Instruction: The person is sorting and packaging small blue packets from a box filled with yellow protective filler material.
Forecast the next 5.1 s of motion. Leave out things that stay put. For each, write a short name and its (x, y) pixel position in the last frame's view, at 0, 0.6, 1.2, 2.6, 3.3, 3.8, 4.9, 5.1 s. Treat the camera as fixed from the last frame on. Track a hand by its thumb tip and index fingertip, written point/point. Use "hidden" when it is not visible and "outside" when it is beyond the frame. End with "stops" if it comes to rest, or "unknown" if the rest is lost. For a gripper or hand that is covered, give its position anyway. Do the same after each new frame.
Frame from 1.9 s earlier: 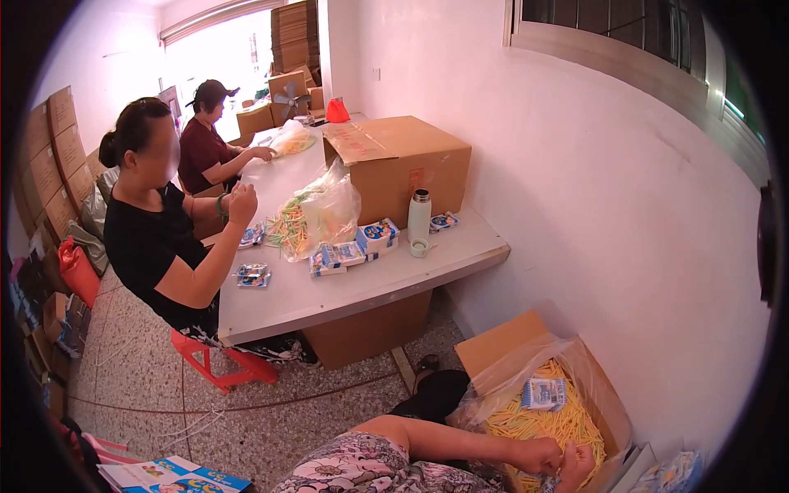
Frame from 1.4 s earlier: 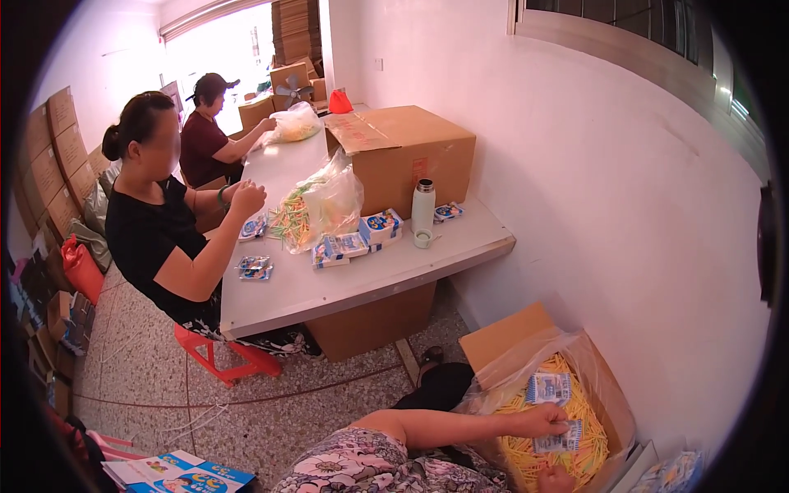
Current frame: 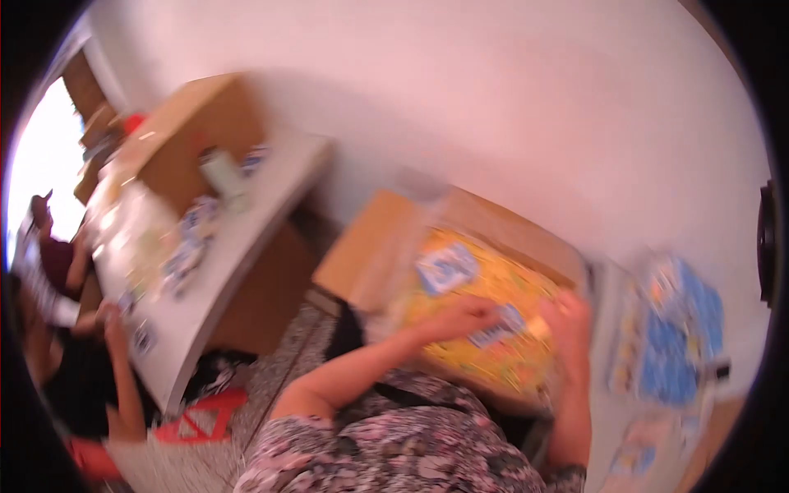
blue and white striped packet: (498, 327) (489, 324) (502, 325) (487, 312) (496, 290) (500, 301) (501, 303) (502, 308)
bunch of yellow sticks: (540, 324) (531, 340) (522, 354) (514, 292) (502, 278) hidden hidden hidden
left hand: (500, 319)/(495, 324) (492, 316)/(480, 321) (488, 321)/(481, 323) (475, 319)/(481, 315) (484, 301)/(488, 308) (492, 317)/(494, 317) (491, 315)/(496, 316) (490, 321)/(492, 323)
right hand: (545, 303)/(552, 313) (509, 330)/(520, 331) (523, 328)/(531, 334) (501, 275)/(513, 285) (505, 286)/(509, 277) (502, 304)/(499, 284) (502, 299)/(510, 290) (499, 300)/(507, 290)

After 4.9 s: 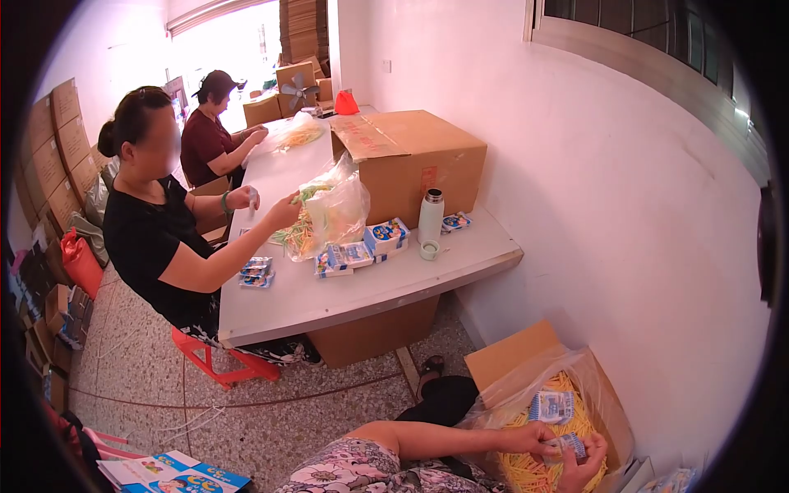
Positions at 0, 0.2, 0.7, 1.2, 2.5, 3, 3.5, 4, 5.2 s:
blue and white striped packet: (566, 447) (564, 451) (552, 477) hidden hidden hidden hidden hidden hidden
blue and white striped packet: (552, 407) (552, 407) (552, 407) (552, 407) (550, 403) (585, 434) (586, 415) (585, 426) hidden
left hand: (554, 453)/(555, 456) (550, 457)/(549, 459) (529, 473)/(534, 467) (521, 450)/(525, 448) (547, 388)/(553, 382) (579, 433)/(576, 434) (583, 411)/(584, 415) (580, 420)/(574, 424) unknown
right hand: (571, 445)/(579, 441) (569, 444)/(578, 439) (558, 482)/(562, 483) unknown

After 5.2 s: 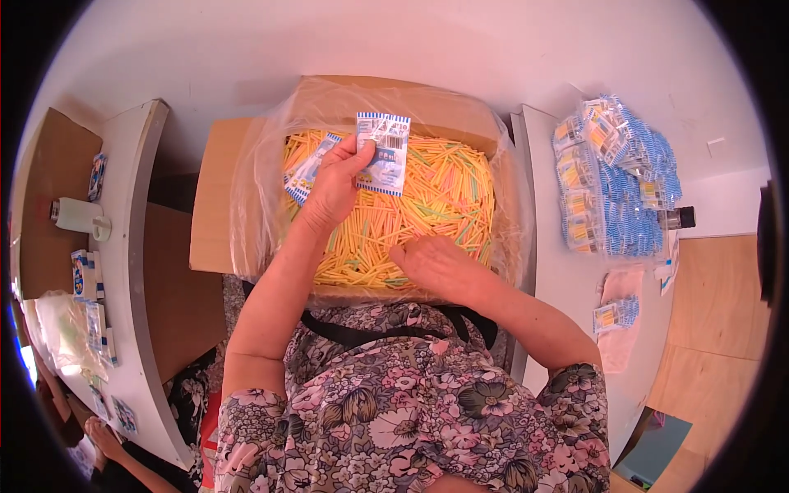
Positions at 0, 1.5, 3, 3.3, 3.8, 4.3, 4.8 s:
blue and white striped packet: hidden (410, 201) (445, 248) (459, 268) (458, 242) (462, 220) (471, 230)
bunch of yellow sticks: (401, 250) (450, 213) (453, 213) (461, 221) (478, 230) (496, 240) hidden
right hand: (412, 261)/(412, 254) (452, 191)/(439, 207) (428, 206)/(452, 211) (461, 195)/(471, 206) (478, 203)/(482, 213) (492, 206)/(494, 221) (460, 199)/(471, 204)

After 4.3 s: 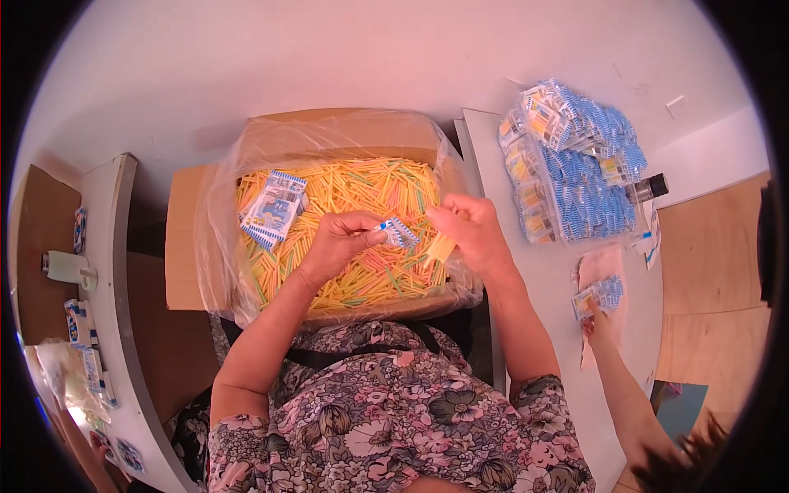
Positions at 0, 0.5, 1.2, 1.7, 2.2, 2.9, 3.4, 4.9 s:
blue and white striped packet: (396, 233) (400, 241) (469, 281) (599, 299) stops
blue and white striped packet: (275, 208) (275, 208) (275, 208) (275, 208) (281, 205) (271, 197) (341, 194) (329, 189)
left hand: (380, 236)/(386, 232) (379, 244)/(388, 241) (374, 242)/(380, 236) (370, 233)/(374, 231) (279, 203)/(263, 184) (254, 188)/(252, 186) (337, 189)/(345, 191) (321, 188)/(330, 179)
right hand: (429, 214)/(435, 229) (394, 213)/(409, 216) (457, 263)/(457, 248) (609, 306)/(618, 297) (583, 280)/(588, 271) (463, 260)/(458, 254) (372, 225)/(380, 217) (379, 165)/(372, 176)

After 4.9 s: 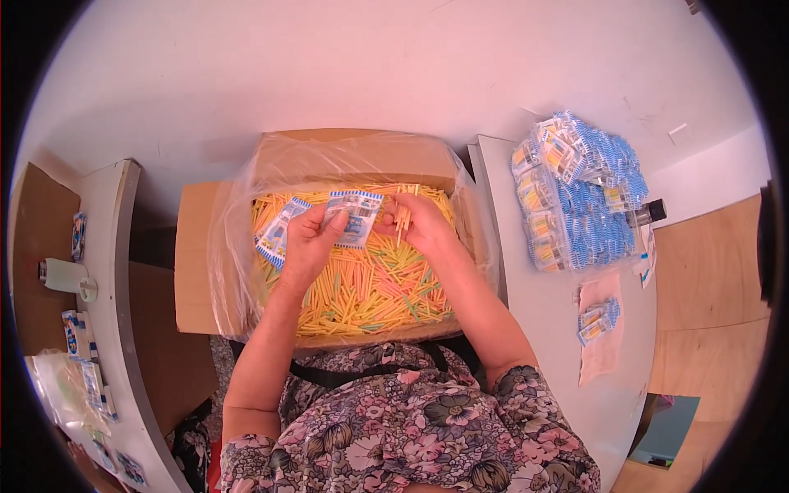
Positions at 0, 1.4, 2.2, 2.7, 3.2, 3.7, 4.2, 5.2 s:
blue and white striped packet: (351, 218) (408, 284) (388, 259) (393, 259) (409, 270) (408, 259) (405, 262) (584, 322)
bunch of yellow sticks: (402, 221) (432, 247) (418, 278) (445, 289) (433, 246) (419, 243) hidden hidden
left hand: (341, 215)/(349, 206) (399, 275)/(401, 270) (385, 260)/(394, 255) (386, 258)/(391, 260) (400, 273)/(408, 264) (398, 260)/(407, 258) (393, 265)/(400, 260) (332, 244)/(330, 235)
right hand: (394, 190)/(387, 201) (432, 233)/(431, 212) (413, 277)/(415, 276) (431, 270)/(433, 271) (422, 215)/(425, 230) (420, 228)/(422, 231) (407, 266)/(417, 234) (602, 322)/(612, 314)

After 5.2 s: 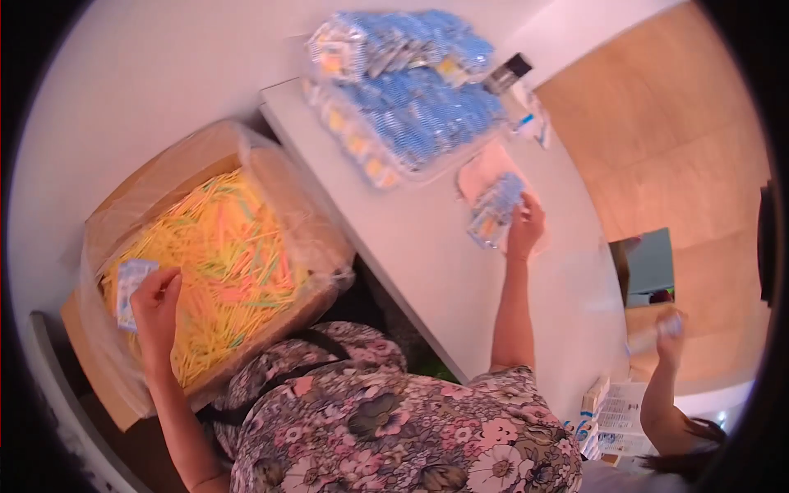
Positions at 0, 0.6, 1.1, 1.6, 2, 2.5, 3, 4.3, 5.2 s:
blue and white striped packet: (133, 292) (143, 283) (178, 274) (158, 262) (162, 258) (148, 257) (141, 259) (149, 258) (220, 296)
bunch of yellow sticks: hidden hidden hidden hidden hidden (232, 218) (231, 228) (222, 203) (234, 235)
left hand: (173, 280)/(171, 272) (148, 285)/(128, 277) (182, 257)/(186, 255) (163, 249)/(174, 251) (168, 246)/(178, 253) (154, 249)/(164, 250) (152, 249)/(160, 241) (159, 249)/(169, 243) (224, 276)/(234, 264)
right hand: (514, 207)/(521, 194) (421, 211)/(416, 203) (220, 259)/(220, 245) (265, 256)/(259, 252) (256, 247)/(249, 244) (211, 204)/(211, 212) (234, 224)/(231, 220) (199, 184)/(200, 198) (214, 211)/(202, 207)

